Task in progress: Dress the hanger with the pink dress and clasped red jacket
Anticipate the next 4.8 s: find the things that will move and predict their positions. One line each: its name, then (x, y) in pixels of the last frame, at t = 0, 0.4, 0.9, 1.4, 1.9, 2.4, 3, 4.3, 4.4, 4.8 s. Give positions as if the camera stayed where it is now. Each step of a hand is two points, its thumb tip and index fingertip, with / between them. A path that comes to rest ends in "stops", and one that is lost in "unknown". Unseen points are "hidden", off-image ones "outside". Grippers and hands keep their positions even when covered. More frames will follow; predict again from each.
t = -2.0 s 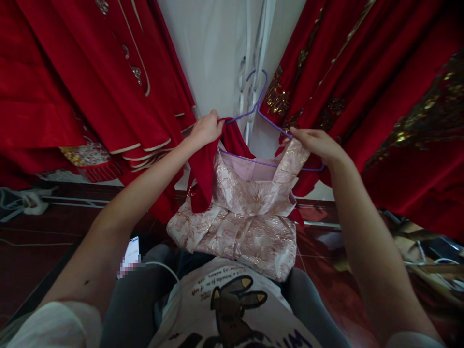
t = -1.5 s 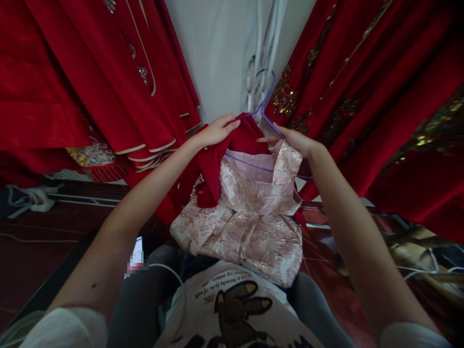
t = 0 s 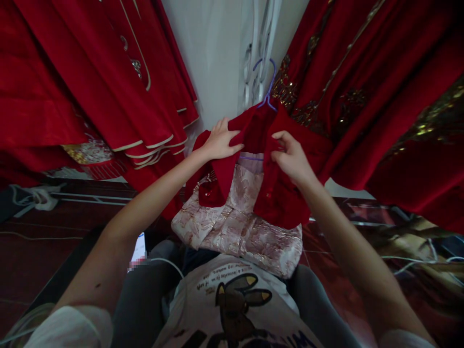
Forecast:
red jacket with jeweled clasps: (261, 155) (257, 161) stops
left hand: (242, 146)/(239, 140) (234, 157)/(231, 152) (242, 165)/(249, 153) (246, 164)/(244, 159) (255, 163)/(252, 160) (254, 163)/(254, 163) (257, 166)/(261, 164) (222, 175)/(217, 168) stops
right hand: (273, 157)/(274, 144) (257, 170)/(261, 155) (250, 167)/(255, 158) (255, 161)/(252, 154) (258, 160)/(257, 150) (258, 161)/(257, 149) (249, 187)/(262, 152) (232, 177)/(229, 169) (230, 176)/(229, 167) (228, 170)/(227, 165)

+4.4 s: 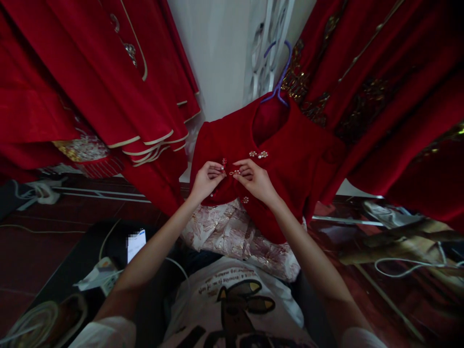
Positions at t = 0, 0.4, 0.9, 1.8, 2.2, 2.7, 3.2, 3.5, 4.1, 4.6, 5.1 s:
left hand: (225, 175)/(220, 168) (226, 173)/(222, 166) (226, 174)/(225, 166) (227, 177)/(226, 171) (217, 206)/(214, 192) (218, 212)/(219, 205) (223, 206)/(221, 200) (223, 201)/(222, 197) (216, 199)/(218, 195) (223, 200)/(221, 197) (225, 202)/(222, 197)
right hand: (235, 176)/(233, 166) (232, 169)/(231, 164) (232, 170)/(230, 164) (234, 171)/(230, 165) (255, 199)/(251, 196) (240, 212)/(245, 210) (227, 204)/(232, 202) (227, 200)/(230, 197) (227, 201)/(227, 198) (242, 204)/(237, 200) (235, 204)/(236, 194)

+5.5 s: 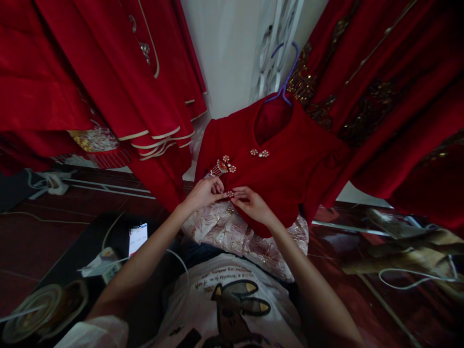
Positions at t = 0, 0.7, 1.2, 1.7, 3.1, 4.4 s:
left hand: (228, 196)/(223, 191) (230, 194)/(224, 191) (227, 196)/(222, 192) (228, 194)/(225, 193) (236, 204)/(234, 199) (261, 161)/(263, 153)
right hand: (232, 200)/(233, 191) (232, 201)/(232, 192) (233, 201)/(232, 193) (232, 202)/(232, 193) (233, 207)/(236, 197) (262, 217)/(271, 214)

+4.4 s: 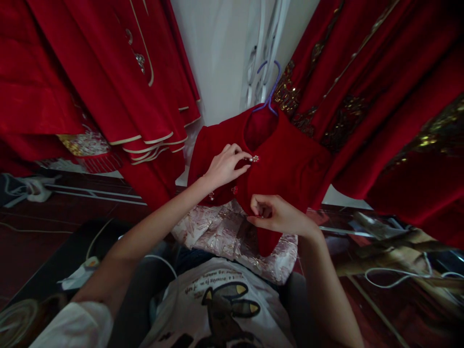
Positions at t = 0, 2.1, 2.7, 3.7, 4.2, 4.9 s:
pink brocade dress: (232, 232) (232, 232) (243, 215) (239, 232) (243, 226) (246, 225)
red jacket with jeweled clasps: (261, 168) hidden (304, 228) stops

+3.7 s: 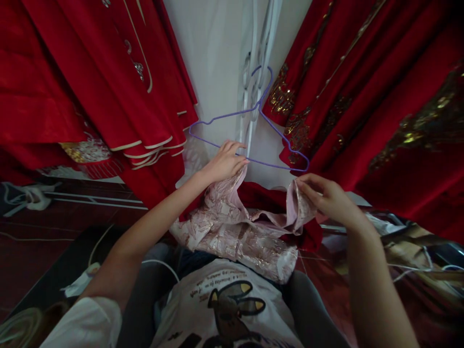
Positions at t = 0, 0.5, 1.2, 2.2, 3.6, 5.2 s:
pink brocade dress: (239, 230) (244, 225) (246, 223) (236, 213) (233, 211) (241, 211)
red jacket with jeweled clasps: (279, 205) (279, 205) (279, 205) (279, 205) (184, 165) (249, 143)
left hand: (247, 165)/(243, 165) (237, 169)/(230, 173) (247, 174)/(240, 174) (187, 142)/(188, 150) (193, 110)/(193, 122) (236, 137)/(229, 139)
right hand: (295, 184)/(291, 186) (327, 178)/(324, 178) (311, 143)/(308, 143) (304, 134)/(301, 135) (297, 136)/(301, 138) (286, 133)/(283, 132)

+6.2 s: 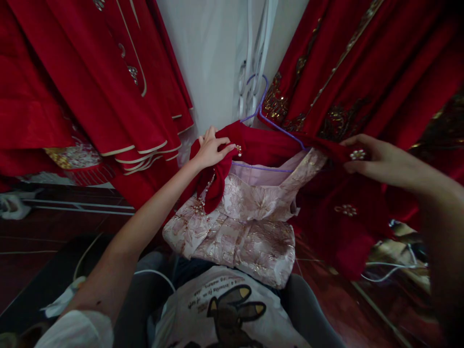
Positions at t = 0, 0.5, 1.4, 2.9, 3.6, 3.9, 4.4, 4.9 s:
red jacket with jeweled clasps: (268, 148) (263, 161) (254, 170) stops
left hand: (234, 146)/(229, 148) (236, 147)/(230, 149) (238, 186)/(235, 188) (249, 174)/(248, 173) (247, 175)/(248, 174) (249, 175)/(248, 175) (250, 174)/(252, 173) (246, 169)/(251, 171)
right hand: (339, 166)/(335, 149) (250, 168)/(248, 162) (250, 177)/(254, 166) (256, 171)/(254, 162) (255, 172)/(253, 162) (253, 174)/(253, 162) (252, 177)/(253, 159) (262, 203)/(258, 189)

